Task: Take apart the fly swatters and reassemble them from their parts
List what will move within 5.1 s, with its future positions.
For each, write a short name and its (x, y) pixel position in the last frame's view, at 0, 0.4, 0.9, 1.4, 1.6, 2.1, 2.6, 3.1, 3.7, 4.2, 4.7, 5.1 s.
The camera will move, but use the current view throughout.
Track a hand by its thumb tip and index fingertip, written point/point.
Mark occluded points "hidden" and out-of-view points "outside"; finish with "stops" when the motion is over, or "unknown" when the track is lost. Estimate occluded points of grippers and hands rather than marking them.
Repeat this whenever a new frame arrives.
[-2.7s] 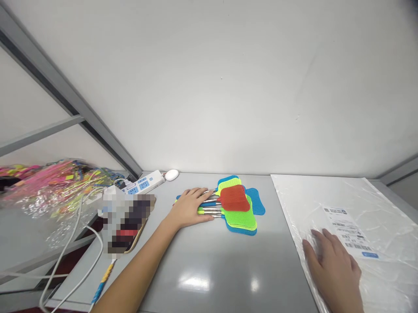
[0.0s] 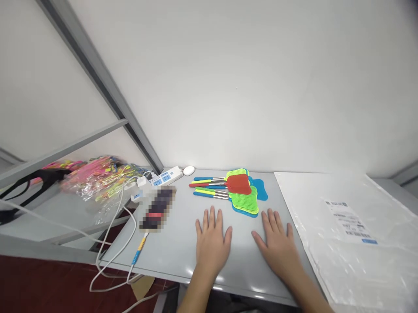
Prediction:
red fly swatter head: (238, 183) (238, 183) (238, 183) (238, 184) (238, 185) (236, 185) (277, 192) (330, 235) (332, 240) (332, 236) (368, 247) (366, 235)
red handle grip: (199, 185) (199, 185) (199, 185) hidden hidden hidden (210, 190) (252, 231) (265, 216) (267, 232) (271, 276) (278, 306)
telescopic metal rod: (216, 184) (216, 184) (216, 184) (216, 184) (216, 184) (214, 184) (234, 189) (275, 232) (292, 224) (290, 234) (305, 272) (305, 278)
left hand: (229, 229)/(221, 210) (225, 220)/(222, 201) (217, 188)/(219, 183) (211, 187)/(212, 184) (208, 186)/(211, 185) (204, 185)/(207, 185) (222, 191)/(224, 190) (264, 237)/(261, 232) (224, 193)/(227, 198) (272, 233)/(268, 226) (277, 276)/(262, 277) (282, 288)/(264, 306)
right hand: (256, 232)/(264, 214) (257, 231)/(264, 213) (257, 232)/(263, 214) (257, 232)/(264, 215) (257, 232)/(264, 215) (257, 232)/(264, 215) (258, 232)/(263, 214) (291, 220)/(278, 222) (303, 217)/(300, 220) (299, 220)/(295, 224) (324, 234)/(313, 257) (317, 225)/(315, 254)

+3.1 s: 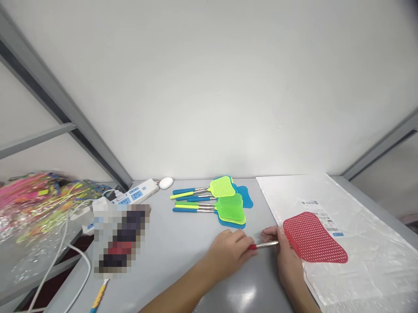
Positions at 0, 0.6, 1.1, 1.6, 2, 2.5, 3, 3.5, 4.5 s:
red fly swatter head: (313, 237) (315, 240) (315, 238) (351, 249) (353, 242) (315, 236) (332, 283) (329, 307) (307, 285)
red handle grip: (243, 248) (254, 227) (259, 246) (273, 307) outside outside outside outside (200, 280)
telescopic metal rod: (266, 244) (280, 231) (281, 244) (307, 294) (310, 304) outside outside outside (251, 296)
left hand: (256, 252)/(252, 246) (211, 209)/(214, 213) (263, 245)/(258, 238) (277, 299)/(260, 303) outside outside outside outside (248, 282)/(250, 282)
right hand: (279, 227)/(267, 231) (289, 222)/(286, 226) (285, 226)/(283, 230) (316, 244)/(309, 270) (310, 236)/(313, 269) (294, 258)/(282, 273) (362, 312)/(327, 274) outside/(309, 310) outside/(303, 286)

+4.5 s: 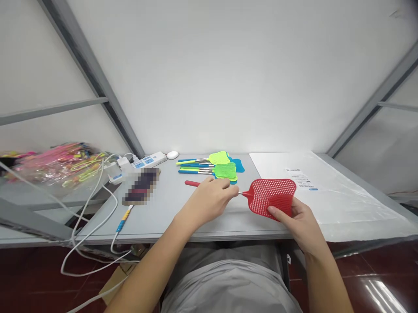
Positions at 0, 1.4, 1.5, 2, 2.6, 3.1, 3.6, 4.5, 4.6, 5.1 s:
red fly swatter head: (271, 197) (259, 195) (260, 197) (263, 206) (261, 211) (250, 172) (262, 159) (230, 168) (230, 168) (232, 171)
red handle grip: (195, 184) (184, 197) (185, 198) (188, 200) (184, 196) (187, 167) (201, 140) (178, 172) (176, 175) (179, 172)
telescopic metal rod: (227, 190) (216, 196) (217, 198) (223, 202) (220, 205) (215, 169) (228, 149) (205, 171) stops
left hand: (228, 192)/(231, 197) (225, 198)/(227, 200) (226, 200)/(227, 201) (235, 205)/(230, 206) (230, 207)/(226, 212) (227, 169)/(223, 175) (234, 151)/(234, 155) (208, 171)/(211, 173) (208, 171)/(210, 173) (211, 171)/(211, 174)
right hand: (270, 209)/(268, 198) (265, 204)/(266, 199) (265, 201)/(265, 201) (266, 200)/(261, 197) (268, 214)/(262, 213) (264, 163)/(254, 179) (249, 153)/(250, 163) (235, 176)/(233, 173) (233, 178)/(230, 160) (244, 171)/(241, 173)

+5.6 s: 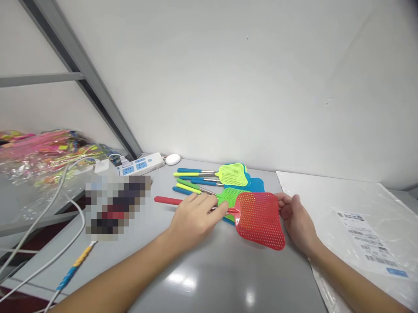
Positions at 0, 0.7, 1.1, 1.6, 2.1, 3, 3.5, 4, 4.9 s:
red fly swatter head: (259, 219) (257, 221) (254, 215) (259, 221) (259, 219) (233, 227) (144, 231) (132, 226) (143, 217)
red handle grip: (168, 201) (170, 198) (170, 200) (167, 219) (163, 223) (161, 252) (160, 267) (181, 258) (204, 252)
telescopic metal rod: (210, 208) (209, 206) (210, 207) (212, 215) (213, 219) (191, 230) (199, 273) (191, 265) (234, 258)
left hand: (217, 208)/(224, 208) (216, 208)/(223, 206) (215, 208)/(221, 208) (220, 221)/(223, 215) (224, 223)/(218, 223) (191, 234)/(191, 232) (203, 280)/(196, 278) (172, 242)/(174, 245) (167, 214)/(159, 211)
right hand: (286, 199)/(268, 204) (281, 207)/(275, 202) (272, 214)/(268, 211) (281, 218)/(279, 224) (272, 216)/(258, 216) (259, 221)/(240, 215) (177, 219)/(155, 220) (220, 253)/(207, 242) (244, 264)/(241, 263)

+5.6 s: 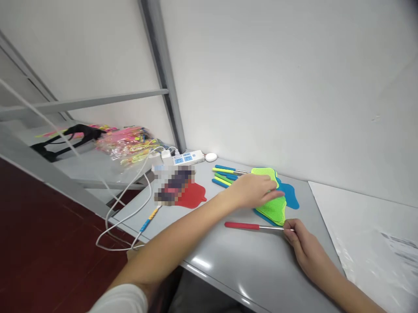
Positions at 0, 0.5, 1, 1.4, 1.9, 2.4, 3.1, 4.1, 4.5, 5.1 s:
red handle grip: (242, 226) (267, 219) (264, 217) (263, 224) (269, 219) (277, 227) (271, 257) (274, 230) (278, 240) (291, 228)
telescopic metal rod: (274, 229) (293, 220) (291, 222) (281, 230) (288, 227) (296, 235) (300, 263) (298, 235) (297, 238) (310, 246)
left hand: (280, 194)/(268, 194) (272, 222)/(265, 223) (269, 222)/(263, 222) (270, 217)/(264, 222) (269, 224)/(261, 222) (264, 224)/(266, 225) (271, 277)/(251, 258) (270, 243)/(258, 235) (278, 261)/(260, 246) (268, 221)/(267, 221)
right hand: (287, 229)/(285, 234) (310, 216)/(308, 226) (293, 222)/(296, 226) (282, 233)/(277, 235) (290, 228)/(285, 229) (282, 229)/(288, 241) (294, 260)/(294, 272) (270, 232)/(285, 237) (278, 231)/(286, 237) (277, 236)/(297, 253)

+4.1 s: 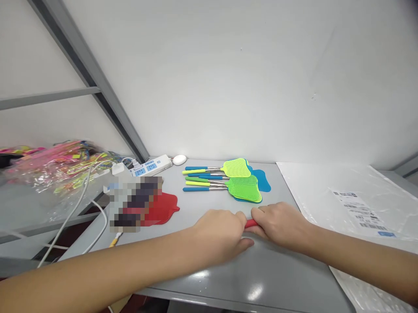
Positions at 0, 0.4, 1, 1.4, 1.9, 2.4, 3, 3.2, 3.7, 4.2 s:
red handle grip: (247, 224) (252, 236) (264, 218) (254, 222) (226, 228) (237, 209) (244, 231) (241, 219) stops
telescopic metal rod: (271, 220) (271, 223) (282, 228) (273, 220) (291, 198) (265, 197) (258, 212) (255, 211) (257, 203) (255, 207)
left hand: (248, 237)/(235, 232) (255, 255)/(236, 247) (243, 215)/(243, 215) (253, 223)/(240, 231) (231, 214)/(217, 236) (241, 215)/(234, 213) (251, 244)/(244, 237) (251, 239)/(240, 229) (236, 202)/(231, 207) (235, 204)/(229, 209)
right hand: (246, 225)/(261, 225) (253, 222)/(262, 225) (253, 227)/(272, 238) (258, 219)/(263, 222) (294, 190)/(305, 202) (277, 199)/(273, 197) (276, 215)/(264, 208) (275, 214)/(265, 209) (281, 206)/(272, 202) (281, 212)/(275, 213)

